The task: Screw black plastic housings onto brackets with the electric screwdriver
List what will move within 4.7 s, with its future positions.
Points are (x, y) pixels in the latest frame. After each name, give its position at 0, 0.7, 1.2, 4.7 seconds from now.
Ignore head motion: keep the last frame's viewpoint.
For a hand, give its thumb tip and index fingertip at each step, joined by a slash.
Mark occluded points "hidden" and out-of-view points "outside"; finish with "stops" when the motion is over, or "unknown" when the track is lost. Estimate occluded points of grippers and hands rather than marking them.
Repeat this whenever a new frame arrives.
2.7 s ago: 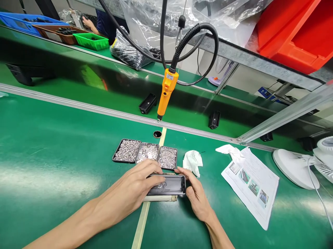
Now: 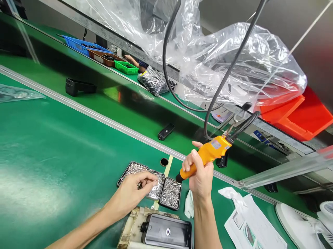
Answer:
orange electric screwdriver: (206, 155) (214, 171) (209, 170) (192, 143)
left hand: (155, 180)/(157, 183) (162, 196)/(160, 194) (159, 196)/(163, 193) unknown
right hand: (194, 149)/(196, 143) (200, 161)/(194, 164) (192, 161)/(188, 164) (178, 136)/(180, 139)

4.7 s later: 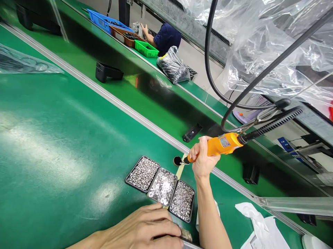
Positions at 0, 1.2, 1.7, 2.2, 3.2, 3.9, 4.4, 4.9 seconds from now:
black plastic housing: hidden outside outside outside (174, 219) (159, 186) (160, 189) (159, 191)
orange electric screwdriver: (216, 147) hidden hidden hidden (236, 152) stops
white wiping cloth: (199, 220) (199, 220) (199, 220) (199, 220) (199, 220) (170, 197) (171, 197) (168, 211)
right hand: (203, 137)/(203, 141) outside outside outside (219, 199)/(218, 186) (169, 210)/(160, 201) (169, 208)/(160, 214) (175, 204)/(170, 202)

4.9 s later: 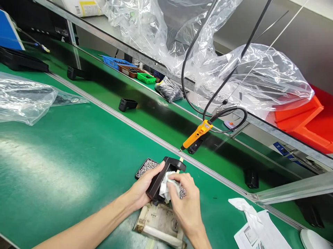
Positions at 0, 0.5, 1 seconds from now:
white wiping cloth: (169, 185) (164, 189) (159, 189)

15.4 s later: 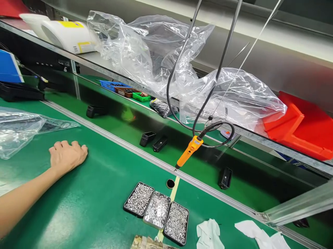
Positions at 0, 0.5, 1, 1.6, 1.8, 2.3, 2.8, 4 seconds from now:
black plastic housing: (148, 138) (148, 138) (141, 140) (134, 168) (144, 175) (148, 180) (148, 182) (151, 184)
left hand: (90, 146)/(81, 149) (141, 140)/(140, 133) (143, 134)/(141, 134) (133, 179)/(128, 173) (138, 189)/(137, 183) (144, 194)/(143, 188) (144, 195)/(143, 188) (142, 191)/(140, 173)

